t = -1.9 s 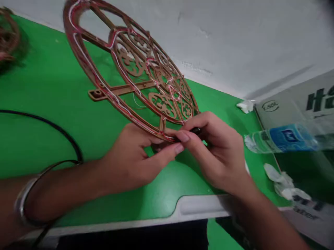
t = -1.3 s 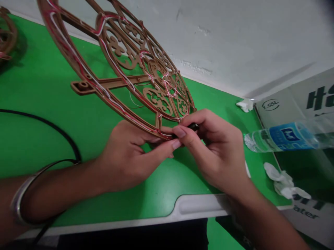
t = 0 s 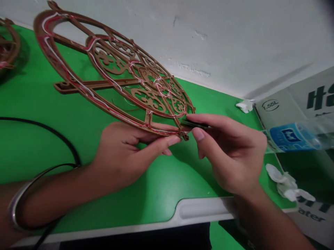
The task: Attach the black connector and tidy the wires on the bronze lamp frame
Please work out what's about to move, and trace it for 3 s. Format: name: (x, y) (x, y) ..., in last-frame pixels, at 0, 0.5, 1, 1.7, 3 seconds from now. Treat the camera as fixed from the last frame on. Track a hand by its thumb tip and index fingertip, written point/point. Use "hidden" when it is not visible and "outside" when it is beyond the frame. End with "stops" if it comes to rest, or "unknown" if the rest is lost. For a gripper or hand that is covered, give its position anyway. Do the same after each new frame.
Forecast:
round bronze lamp frame with wires: (142, 74) (139, 76) (137, 75) (137, 75) (133, 77)
small black connector: (194, 125) (188, 140) (187, 143) (187, 140) (188, 137)
left hand: (176, 140)/(176, 151) (179, 143)/(185, 144) (180, 142)/(186, 144) (187, 153)/(183, 140) (170, 132)/(174, 162)
right hand: (194, 133)/(187, 121) (193, 160)/(187, 133) (189, 158)/(179, 137) (183, 153)/(193, 152) (182, 142)/(191, 159)

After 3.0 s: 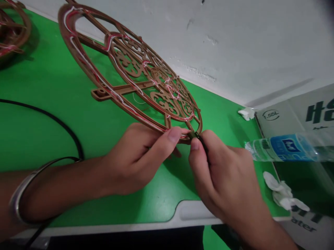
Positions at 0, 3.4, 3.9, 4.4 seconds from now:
small black connector: (196, 138) (179, 132) (179, 133) (176, 133)
right hand: (191, 143)/(197, 160) (182, 129)/(181, 145) (182, 130)/(181, 147) (180, 131)/(179, 147)

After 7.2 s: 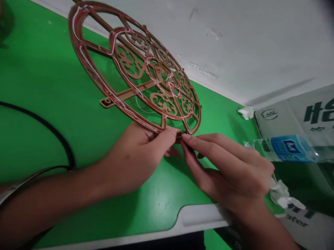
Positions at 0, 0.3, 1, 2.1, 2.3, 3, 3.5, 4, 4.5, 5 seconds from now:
round bronze lamp frame with wires: (154, 71) (158, 70) (159, 68) (155, 73) (155, 73) (158, 75) (159, 71) (162, 76) (166, 83) (164, 86)
small black connector: (187, 143) (187, 143) (186, 144) (196, 141) (190, 143) (190, 143) (183, 142) (203, 131) (201, 131) (192, 136)
left hand: (184, 131)/(187, 145) (181, 132)/(190, 146) (182, 132)/(188, 146) (183, 130)/(194, 144) (181, 131)/(190, 147) (183, 132)/(191, 150) (181, 130)/(191, 148) (186, 130)/(199, 139) (184, 133)/(194, 146) (185, 130)/(196, 149)
right hand: (185, 148)/(183, 140) (184, 145)/(183, 139) (184, 149)/(183, 141) (193, 145)/(188, 137) (188, 147)/(182, 139) (187, 147)/(181, 141) (185, 147)/(180, 139) (202, 138)/(204, 129) (199, 142)/(200, 133) (201, 144)/(198, 143)

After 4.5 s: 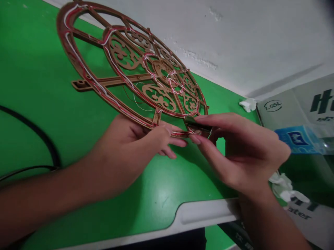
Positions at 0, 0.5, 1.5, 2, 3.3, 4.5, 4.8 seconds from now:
small black connector: (197, 124) (188, 130) (187, 129) (183, 131) (185, 132) (181, 131) (181, 131)
right hand: (196, 136)/(196, 126) (198, 139)/(194, 137) (195, 137)/(185, 129) (191, 136)/(180, 132) (189, 135)/(177, 125) (186, 135)/(180, 130) (185, 134)/(180, 131)

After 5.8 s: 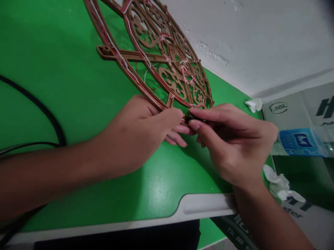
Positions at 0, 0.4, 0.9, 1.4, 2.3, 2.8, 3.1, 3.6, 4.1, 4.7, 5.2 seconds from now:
round bronze lamp frame with wires: (169, 52) (169, 52) (169, 49) (175, 46) (170, 50) stops
small black connector: (191, 118) (191, 117) (194, 114) (201, 116) (189, 119) (189, 118) stops
left hand: (188, 115)/(208, 126) (187, 115)/(202, 133) (189, 113)/(202, 132) (192, 112)/(200, 122) (189, 114)/(199, 129) (188, 116)/(201, 129) (192, 115)/(202, 129) (191, 115)/(199, 129) stops
right hand: (193, 122)/(189, 116) (193, 122)/(190, 117) (195, 120)/(194, 110) (198, 121)/(197, 111) (193, 123)/(187, 116) (190, 123)/(187, 118) (189, 123)/(187, 116) stops

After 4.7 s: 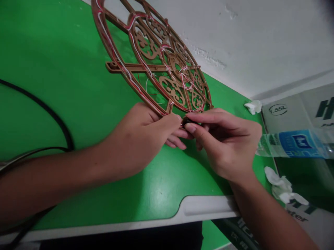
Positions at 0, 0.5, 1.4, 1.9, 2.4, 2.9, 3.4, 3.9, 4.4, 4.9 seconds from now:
round bronze lamp frame with wires: (169, 61) (170, 59) (173, 56) (174, 56) (178, 56) (182, 57) (173, 50) (177, 59) (180, 56) (185, 58)
small black connector: (187, 122) (187, 121) (215, 121) (204, 130) (230, 113) (221, 87) (186, 107) (192, 112) (193, 116) (191, 115)
left hand: (188, 121)/(197, 135) (188, 119)/(197, 134) (192, 122)/(208, 130) (198, 123)/(209, 135) (196, 117)/(201, 128) (185, 111)/(198, 125) (177, 82)/(201, 128) (176, 92)/(202, 128) (186, 94)/(205, 128) (186, 95)/(210, 130)
right hand: (188, 126)/(185, 119) (187, 125)/(185, 119) (208, 132)/(208, 111) (194, 150)/(202, 119) (222, 120)/(237, 107) (232, 83)/(229, 89) (201, 113)/(182, 98) (209, 117)/(180, 109) (207, 123)/(191, 114) (203, 118)/(190, 110)

